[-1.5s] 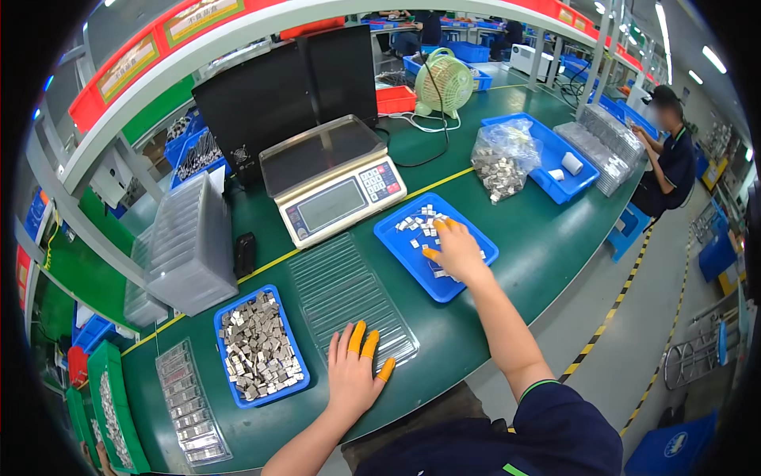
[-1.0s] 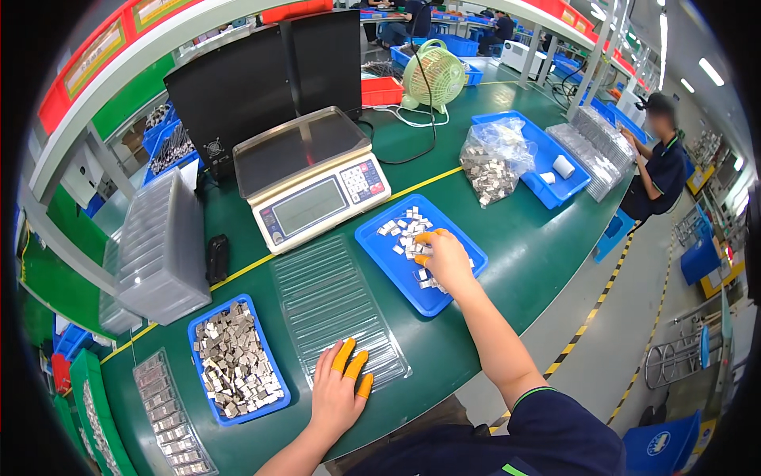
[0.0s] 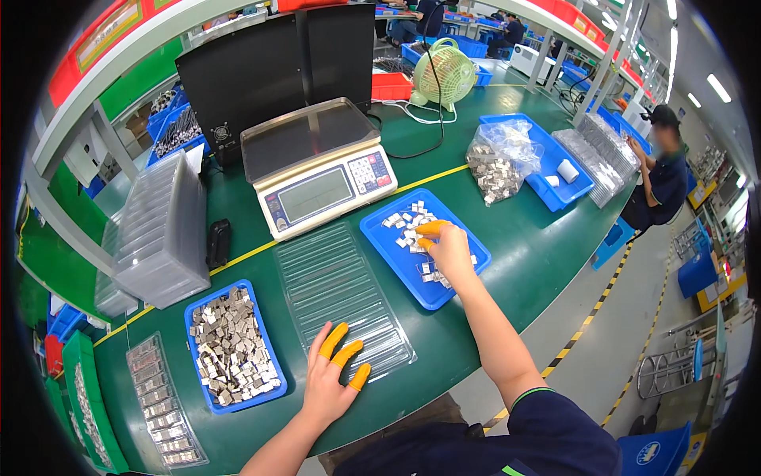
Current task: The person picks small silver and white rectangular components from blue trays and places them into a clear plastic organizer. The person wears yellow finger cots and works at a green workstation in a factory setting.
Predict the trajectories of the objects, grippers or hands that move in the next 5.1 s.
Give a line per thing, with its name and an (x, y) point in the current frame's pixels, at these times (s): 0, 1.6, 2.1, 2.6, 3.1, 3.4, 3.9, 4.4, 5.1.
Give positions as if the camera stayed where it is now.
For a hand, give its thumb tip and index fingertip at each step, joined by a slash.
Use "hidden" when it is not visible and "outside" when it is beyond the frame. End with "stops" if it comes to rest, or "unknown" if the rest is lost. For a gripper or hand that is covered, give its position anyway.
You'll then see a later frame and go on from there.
clear ribbed plastic organizer tray: (339, 300) (339, 300) (339, 300) (339, 300) (339, 300) (339, 300) (339, 300) (372, 343) (363, 350)
small silver metal shell: hidden (188, 342) (181, 348) (320, 333) (318, 339) (326, 340) (324, 330) (313, 292) (298, 303)
small white rectangular component: hidden (420, 229) (421, 208) (325, 312) (327, 335) (334, 335) hidden hidden hidden
left hand: (364, 369)/(360, 347) (192, 346)/(193, 333) (181, 347)/(175, 342) (319, 337)/(312, 318) (320, 345)/(313, 331) (327, 348)/(321, 335) (335, 345)/(319, 318) (414, 419)/(405, 382) (380, 418)/(361, 375)
right hand: (421, 241)/(422, 230) (422, 232)/(424, 223) (426, 211)/(428, 203) (336, 317)/(325, 303) (341, 335)/(331, 324) (343, 344)/(335, 331) (337, 328)/(332, 319) (325, 285)/(322, 274) (314, 297)/(306, 289)

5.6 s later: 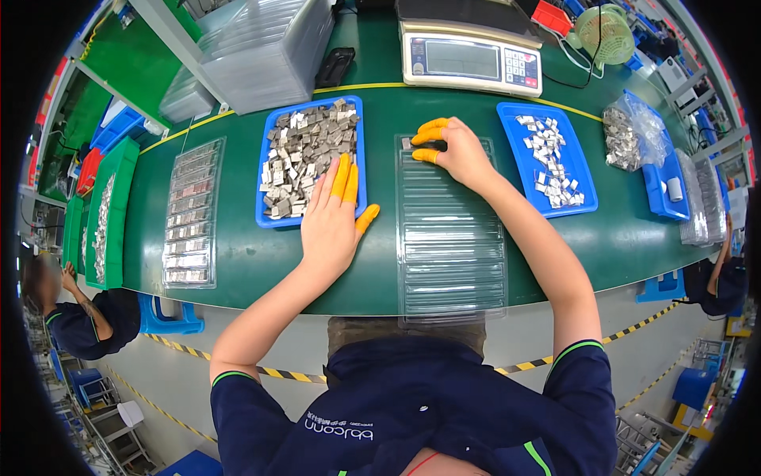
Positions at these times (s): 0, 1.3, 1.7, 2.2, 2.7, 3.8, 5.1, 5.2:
small silver metal shell: hidden hidden hidden hidden (389, 117) (423, 184) (427, 195) (429, 198)
small white rectangular component: hidden hidden hidden hidden (534, 140) (428, 170) (435, 197) (437, 201)
left hand: (371, 207)/(354, 167) (381, 210)/(365, 162) (369, 197)/(364, 150) (362, 108)/(360, 98) (376, 114)/(381, 96) (413, 193)/(420, 184) (415, 202)/(417, 187) (416, 203)/(420, 189)
right hand: (422, 156)/(421, 140) (435, 131)/(435, 101) (532, 150)/(534, 135) (532, 150)/(536, 141) (538, 147)/(540, 139) (436, 188)/(433, 173) (439, 205)/(430, 186) (437, 207)/(431, 192)

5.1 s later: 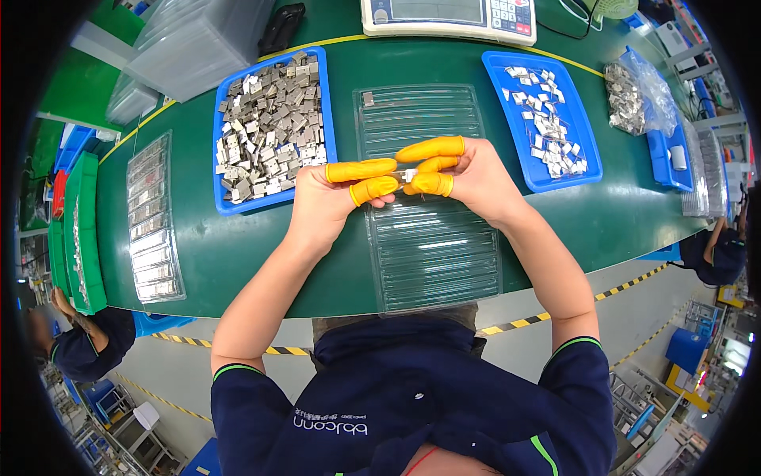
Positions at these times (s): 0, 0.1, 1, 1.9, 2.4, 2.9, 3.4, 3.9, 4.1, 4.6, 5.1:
small silver metal shell: (397, 176) (399, 179) hidden (378, 160) (351, 153) (363, 88) (362, 79) stops
small white rectangular component: hidden hidden hidden hidden hidden hidden hidden hidden hidden (539, 129) (561, 113)
left hand: (384, 183)/(386, 162) (386, 184)/(390, 164) (381, 175)/(389, 179) (369, 160)/(379, 165) (360, 159)/(382, 164) (384, 182)/(402, 176) (401, 193)/(414, 184) (439, 329)/(466, 282) (431, 317)/(458, 290) (425, 298)/(448, 260) (393, 272)/(400, 230)
right hand: (415, 185)/(403, 161) (412, 188)/(403, 168) (408, 187)/(402, 157) (400, 175)/(400, 155) (393, 162)/(385, 144) (406, 108)/(399, 97) (420, 101)/(414, 86) (549, 144)/(550, 125) (546, 146)/(548, 130) (549, 138)/(551, 133) (569, 137)/(567, 121)

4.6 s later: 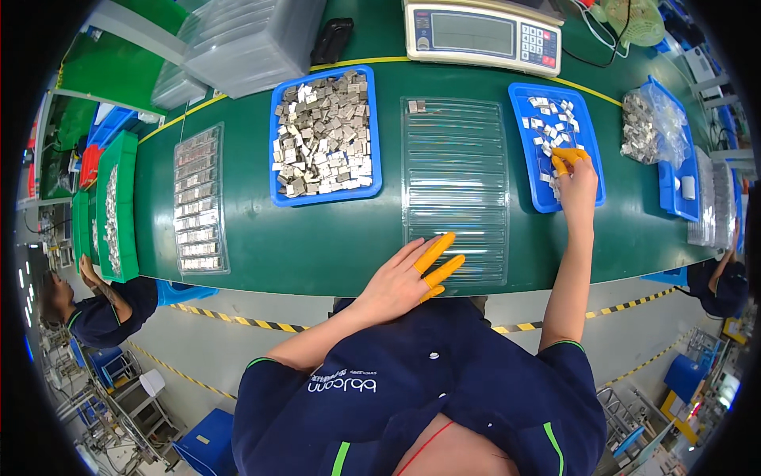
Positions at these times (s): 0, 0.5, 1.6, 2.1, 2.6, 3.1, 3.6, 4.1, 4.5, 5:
small silver metal shell: hidden hidden (325, 161) (372, 167) (434, 180) (435, 203) (421, 227) (405, 254) (397, 211) (416, 193)
small white rectangular component: (554, 152) (575, 139) (568, 151) (530, 158) (464, 172) (448, 204) (433, 228) hidden hidden hidden
left hand: (440, 289)/(462, 259) (416, 265)/(426, 231) (316, 170)/(307, 160) (321, 163)/(320, 148) (424, 183)/(429, 171) (422, 207)/(422, 193) (408, 230)/(410, 213) (390, 254)/(398, 237) (388, 224)/(379, 204) (402, 205)/(401, 182)
right hand: (562, 161)/(564, 157) (580, 162)/(580, 147) (567, 159)/(573, 151) (558, 171)/(562, 157) (472, 186)/(475, 171) (463, 214)/(463, 199) (441, 225)/(437, 210) (415, 257)/(410, 238) (412, 220)/(408, 207) (431, 202)/(441, 180)

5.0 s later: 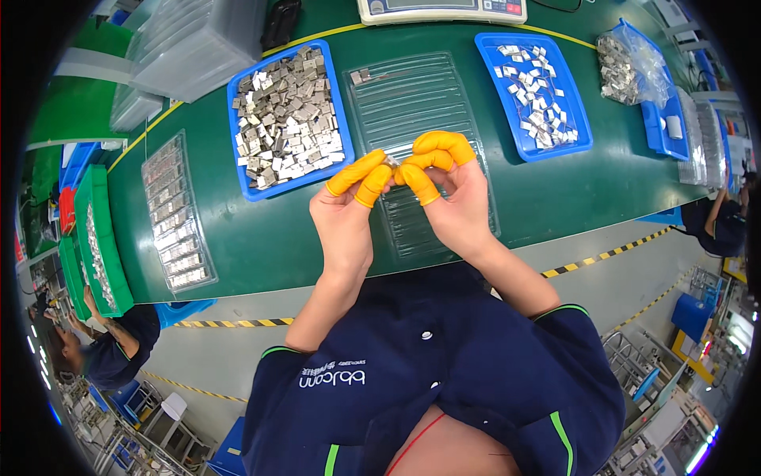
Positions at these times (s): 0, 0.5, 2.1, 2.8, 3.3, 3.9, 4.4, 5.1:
small silver metal shell: (392, 162) (398, 160) (376, 73) stops
small silver metal shell: hidden hidden hidden (285, 121) (301, 139) (327, 149) (396, 155) (397, 173)
small white rectangular component: hidden hidden hidden hidden (517, 93) (520, 94) (478, 116) (406, 168)
left hand: (380, 177)/(375, 153) (389, 178)/(378, 156) (286, 143)/(273, 130) (291, 129)/(278, 117) (298, 152)/(298, 140) (323, 161)/(323, 143) (382, 164)/(385, 149) (386, 184)/(384, 168)
right hand: (410, 168)/(417, 143) (414, 167)/(410, 148) (525, 113)/(537, 96) (534, 118)/(544, 116) (526, 108)/(530, 99) (521, 101)/(531, 95) (477, 127)/(482, 108) (418, 174)/(419, 157)

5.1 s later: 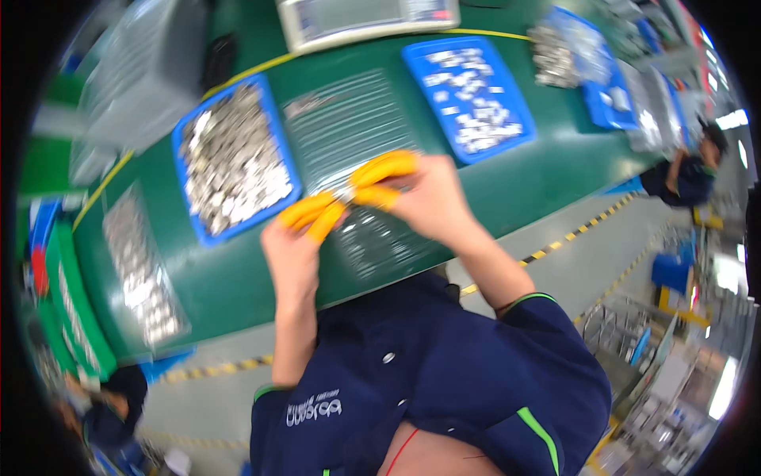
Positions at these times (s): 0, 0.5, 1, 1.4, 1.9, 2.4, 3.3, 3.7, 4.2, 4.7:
small silver metal shell: (340, 199) (341, 208) (338, 202) (335, 197) (332, 190) (332, 130) (315, 98) stops
left hand: (332, 211)/(327, 196) (330, 217)/(323, 202) (332, 213)/(327, 198) (314, 198)/(313, 203) (306, 199)/(310, 203) (336, 198)/(331, 197) (355, 206)/(350, 187) (349, 202)/(347, 186) (338, 200)/(341, 189) (203, 178)/(190, 161)
right hand: (359, 196)/(357, 180) (357, 211)/(352, 199) (346, 214)/(339, 192) (341, 206)/(328, 184) (336, 210)/(329, 176) (351, 134)/(351, 122) (341, 101)/(333, 95) (345, 98)/(332, 89) (440, 110)/(442, 97) (425, 118)/(426, 103)

